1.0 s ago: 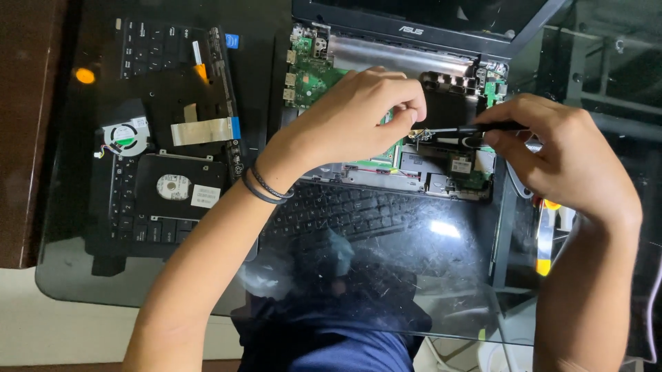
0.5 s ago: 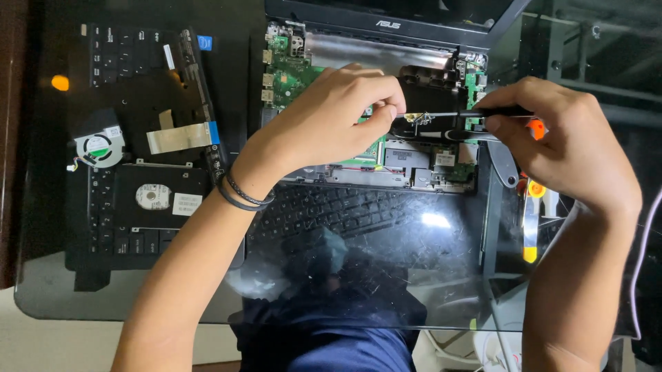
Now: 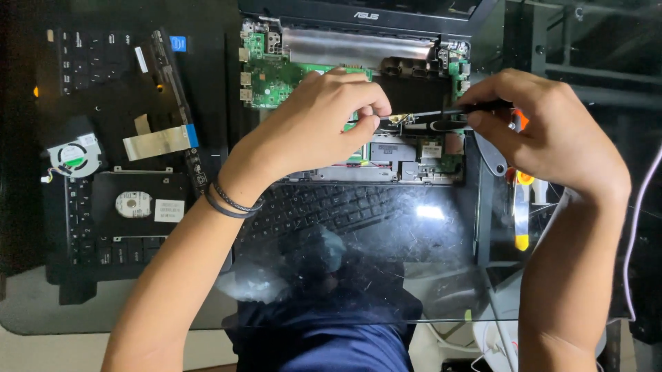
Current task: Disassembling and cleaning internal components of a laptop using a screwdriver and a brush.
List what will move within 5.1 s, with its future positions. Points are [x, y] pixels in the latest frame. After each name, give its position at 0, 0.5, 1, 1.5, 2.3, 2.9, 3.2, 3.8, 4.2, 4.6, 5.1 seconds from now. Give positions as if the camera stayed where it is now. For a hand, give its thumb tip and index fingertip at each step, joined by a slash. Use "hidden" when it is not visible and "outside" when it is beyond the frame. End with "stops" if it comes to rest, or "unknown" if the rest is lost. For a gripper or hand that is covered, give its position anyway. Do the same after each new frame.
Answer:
black precision screwdriver: [453, 111] [466, 111] [554, 117] [536, 120] [535, 122] [514, 131] [509, 128] [525, 121] [530, 124] [533, 128] [531, 119]
left hand: [370, 112]/[379, 118] [373, 119]/[380, 126] [387, 153]/[386, 144] [389, 159]/[389, 143] [385, 158]/[388, 141] [381, 159]/[383, 136] [379, 160]/[384, 142] [381, 157]/[383, 141] [380, 157]/[383, 143] [378, 156]/[382, 141] [391, 151]/[392, 138]
right hand: [473, 117]/[463, 102] [489, 114]/[481, 104] [559, 113]/[558, 103] [559, 111]/[555, 104] [552, 110]/[552, 108] [519, 117]/[563, 134] [537, 107]/[529, 118] [544, 96]/[568, 77] [537, 108]/[563, 97] [550, 109]/[574, 107] [551, 111]/[590, 85]

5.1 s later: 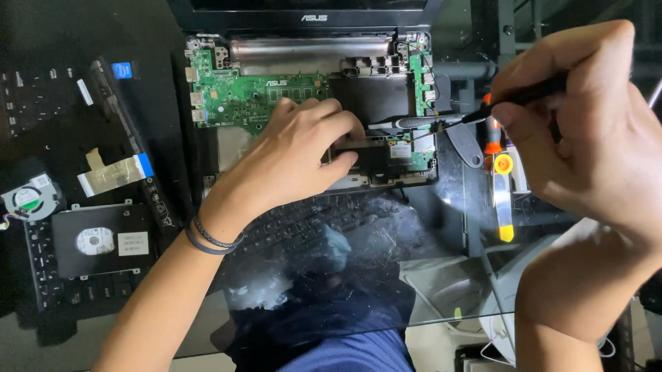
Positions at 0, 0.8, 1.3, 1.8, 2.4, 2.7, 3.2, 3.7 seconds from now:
black precision screwdriver: [483, 114] [494, 116] [493, 115] [500, 113] [500, 106] [540, 80] [539, 61] [528, 65]
left hand: [354, 156]/[354, 143] [483, 131]/[491, 115] [389, 137]/[397, 133] [386, 151]/[384, 145] [386, 144]/[382, 150] [397, 139]/[392, 134] [429, 100]/[428, 98] [445, 128]/[454, 109]
right hand: [504, 103]/[537, 73] [515, 111]/[514, 89] [512, 89]/[537, 75] [503, 122]/[530, 83] [527, 80]/[561, 63] [574, 46]/[621, 32] [574, 33]/[613, 21] [548, 49]/[594, 27]

